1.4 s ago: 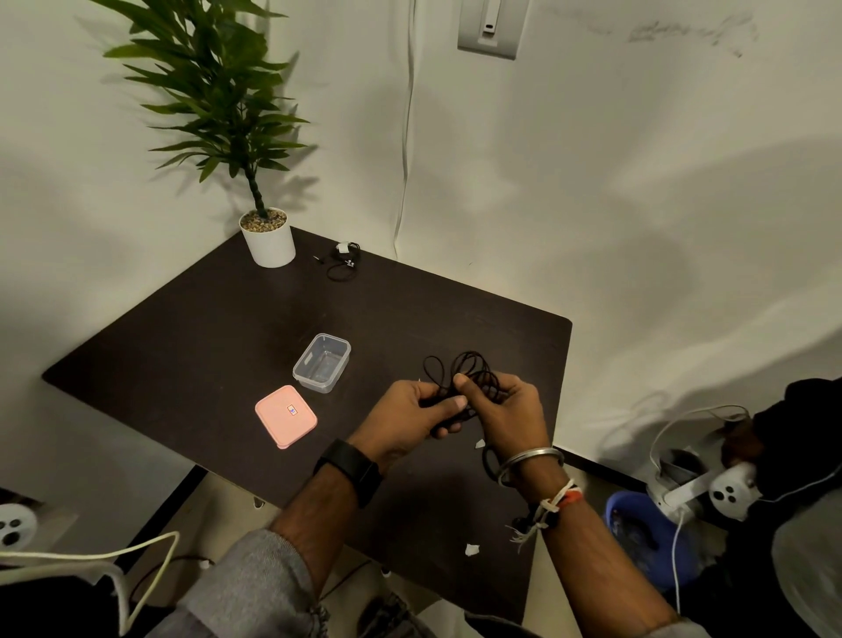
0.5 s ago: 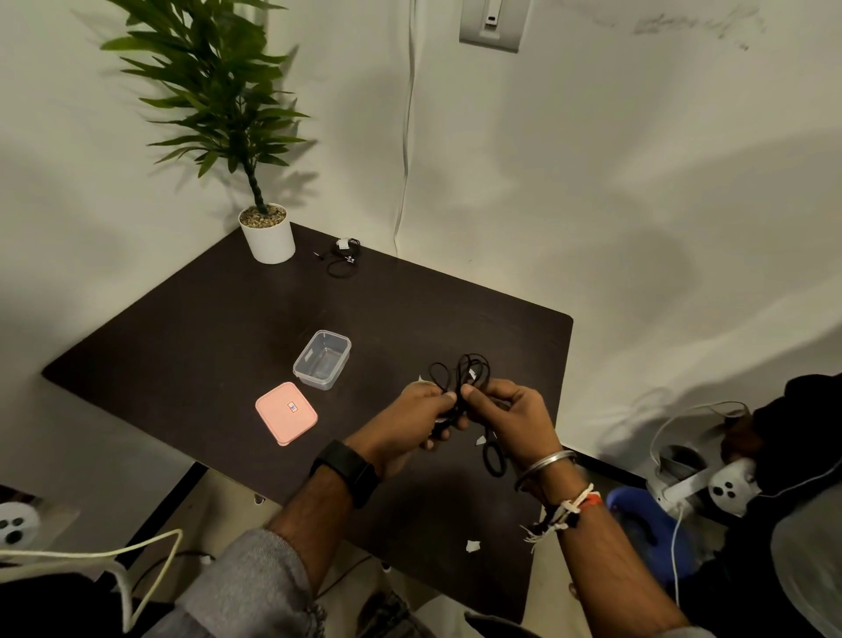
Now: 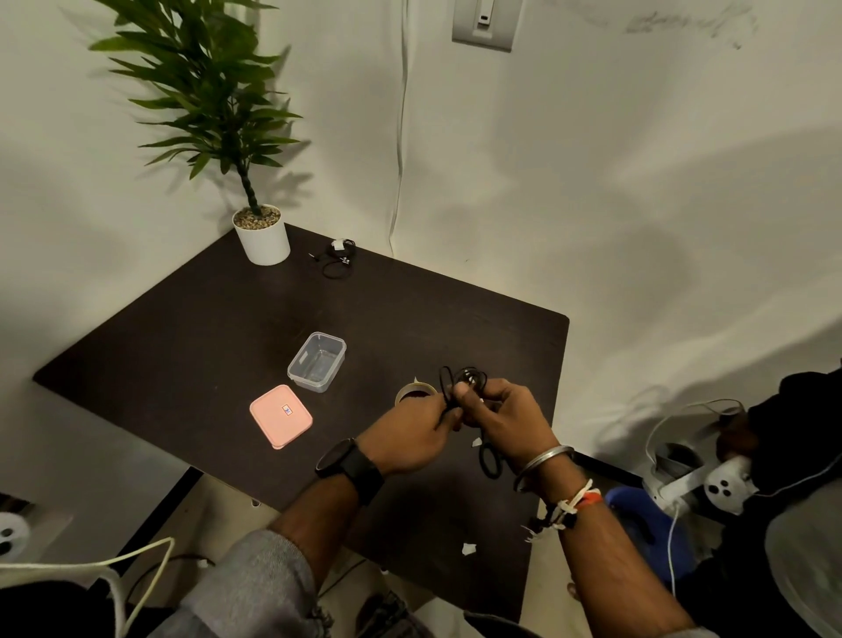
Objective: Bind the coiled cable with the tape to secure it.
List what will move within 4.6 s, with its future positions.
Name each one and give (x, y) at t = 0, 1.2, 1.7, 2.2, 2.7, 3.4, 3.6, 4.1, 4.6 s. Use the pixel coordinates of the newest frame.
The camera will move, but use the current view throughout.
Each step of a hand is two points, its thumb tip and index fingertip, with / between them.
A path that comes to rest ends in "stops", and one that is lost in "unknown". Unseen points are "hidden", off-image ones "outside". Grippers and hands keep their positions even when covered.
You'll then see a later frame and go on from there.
black coiled cable: (462, 388) (457, 384) (457, 383) (456, 386) (460, 398) (458, 405) (457, 388) (457, 369) (456, 363)
left hand: (459, 410)/(460, 421) (444, 381)/(454, 401) (448, 384)/(447, 398) (446, 401)/(444, 406) (450, 405)/(449, 409) (454, 396)/(446, 418) (445, 384)/(438, 417) (440, 365)/(449, 398) (439, 356)/(448, 393)
right hand: (454, 389)/(450, 402) (478, 374)/(475, 362) (479, 359)/(473, 395) (468, 383)/(467, 395) (445, 435)/(450, 365) (454, 412)/(450, 399) (475, 395)/(470, 368) (456, 392)/(467, 368) (454, 390)/(451, 381)

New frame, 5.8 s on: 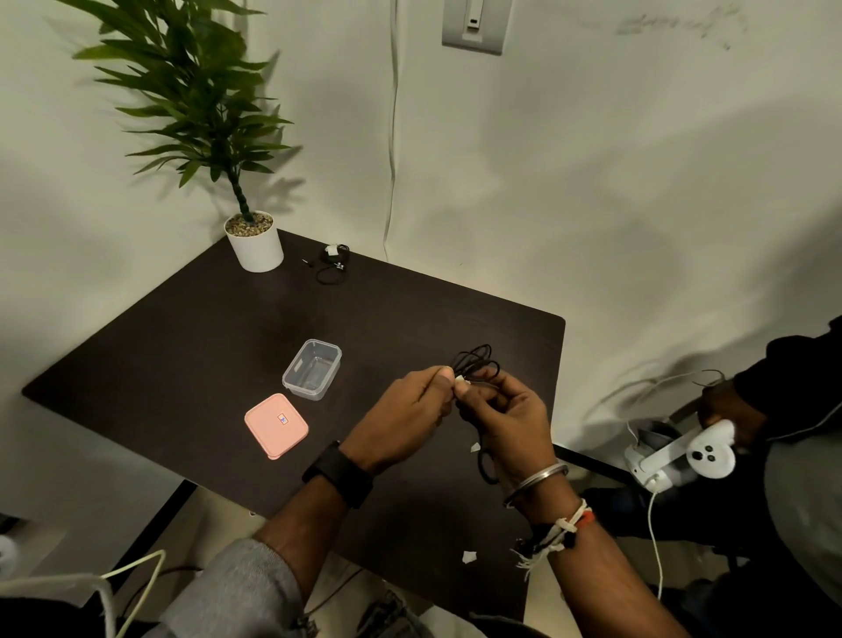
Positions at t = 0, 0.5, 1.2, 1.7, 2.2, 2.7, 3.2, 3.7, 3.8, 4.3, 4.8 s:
black coiled cable: (467, 371) (480, 389) (478, 385) (483, 381) (478, 382) (471, 376) (474, 374) (479, 371) (479, 371) (487, 380) (474, 384)
left hand: (451, 370)/(456, 404) (458, 381)/(446, 418) (457, 383)/(456, 407) (466, 382)/(465, 396) (460, 376)/(460, 404) (459, 372)/(457, 409) (469, 372)/(462, 402) (472, 370)/(471, 400) (475, 371)/(471, 399) (475, 376)/(466, 401) (472, 378)/(465, 404)
right hand: (462, 387)/(465, 370) (459, 405)/(462, 371) (471, 391)/(470, 378) (477, 385)/(475, 375) (467, 393)/(499, 343) (478, 398)/(474, 379) (483, 386)/(472, 372) (481, 393)/(479, 376) (480, 394)/(479, 378) (484, 390)/(483, 374) (480, 403)/(476, 384)

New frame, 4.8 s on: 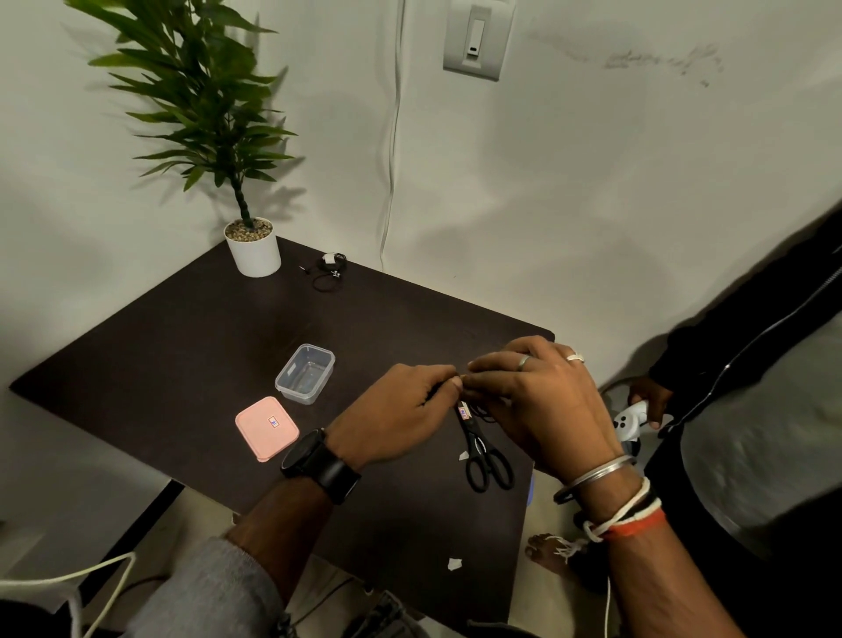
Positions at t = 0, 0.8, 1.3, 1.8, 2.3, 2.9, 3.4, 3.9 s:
left hand: (463, 381)/(455, 406) (467, 381)/(462, 408) (475, 389)/(466, 409) (474, 384)/(475, 410) (463, 370)/(460, 405) (466, 371)/(468, 405) (466, 374)/(462, 400) (455, 367)/(462, 401)
right hand: (470, 405)/(466, 387) (474, 378)/(480, 383) (473, 376)/(478, 365) (476, 397)/(472, 385) (477, 415)/(469, 398) (477, 399)/(470, 387) (472, 392)/(467, 388) (464, 392)/(461, 373)

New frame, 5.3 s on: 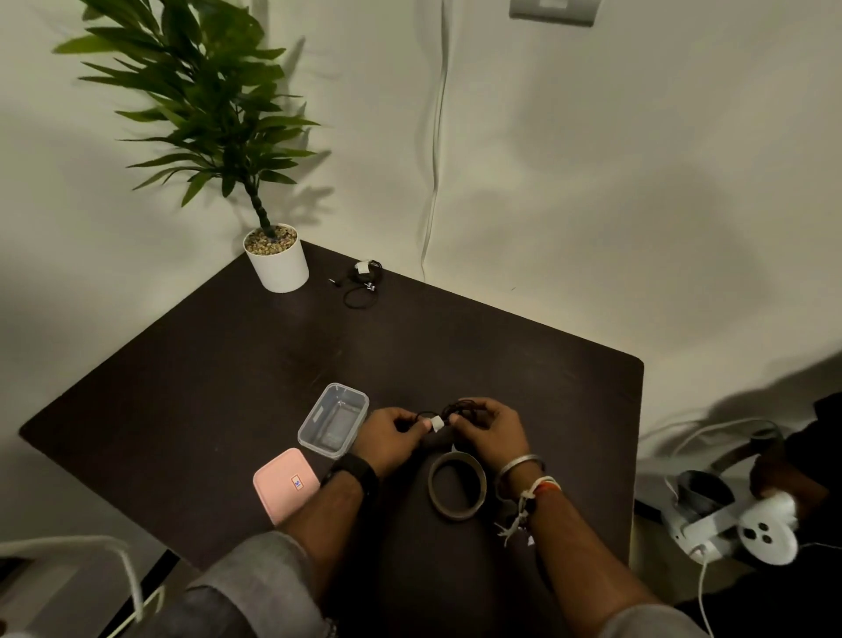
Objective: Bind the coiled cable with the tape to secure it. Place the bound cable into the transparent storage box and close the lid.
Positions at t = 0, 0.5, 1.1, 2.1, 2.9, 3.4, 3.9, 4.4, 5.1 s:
black coiled cable: (442, 420) (431, 423) (420, 424) (408, 433) (388, 351) (369, 316) (349, 406) (364, 407) (368, 406)
transparent plastic box: (333, 420) (333, 420) (333, 420) (339, 416) (363, 401) stops
left hand: (429, 420)/(423, 421) (420, 424)/(407, 399) (418, 425)/(417, 422) (361, 441)/(319, 394) (390, 437)/(336, 369) (369, 379)/(375, 388) (339, 410)/(336, 399) (351, 399)/(356, 394) (349, 424)/(319, 390)
right hand: (451, 420)/(455, 406) (444, 412)/(441, 383) (434, 412)/(436, 414) (423, 422)/(421, 419) (394, 344)/(389, 341) (372, 315)/(363, 310) (366, 392)/(354, 385) (375, 394)/(361, 387) (383, 407)/(385, 388)

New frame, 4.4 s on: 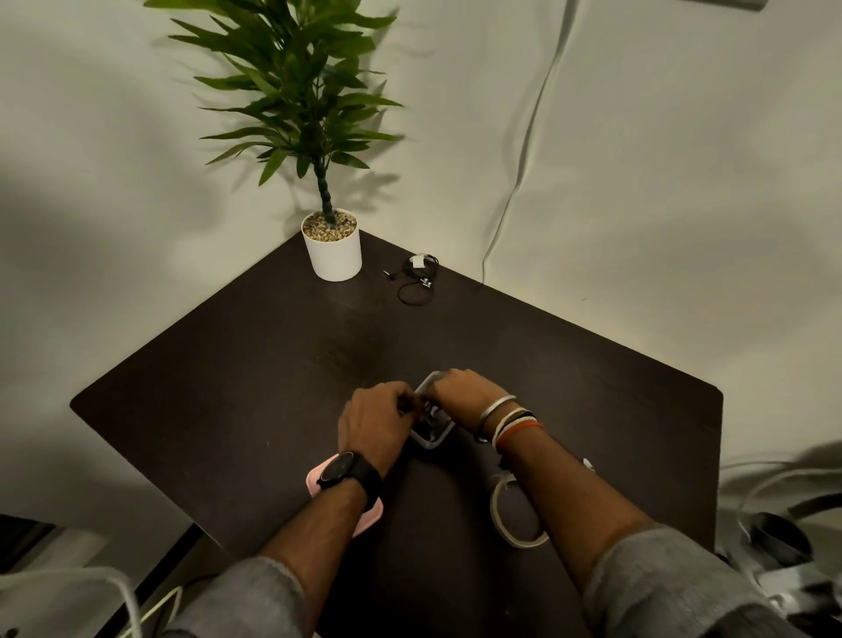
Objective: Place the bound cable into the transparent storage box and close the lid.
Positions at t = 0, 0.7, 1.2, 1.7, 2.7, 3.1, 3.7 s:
pink lid: (345, 496) (345, 496) (345, 496) (381, 541) (448, 408) (450, 402) (430, 408)
roll of tape: (521, 510) (521, 510) (521, 510) (521, 510) (521, 510) (521, 510) (578, 470)
black scissors: (654, 592) (654, 592) (654, 592) (654, 592) (654, 592) (674, 564) (698, 529)
left hand: (416, 405)/(421, 400) (421, 436)/(385, 393) (394, 499)/(356, 423) (406, 549)/(369, 452) (468, 420)/(442, 365) (481, 413)/(465, 365) (562, 454)/(559, 442)
right hand: (438, 401)/(423, 391) (452, 418)/(451, 397) (441, 448)/(444, 422) (443, 448)/(445, 420) (486, 413)/(490, 399) (536, 451)/(546, 434) (612, 493)/(622, 486)

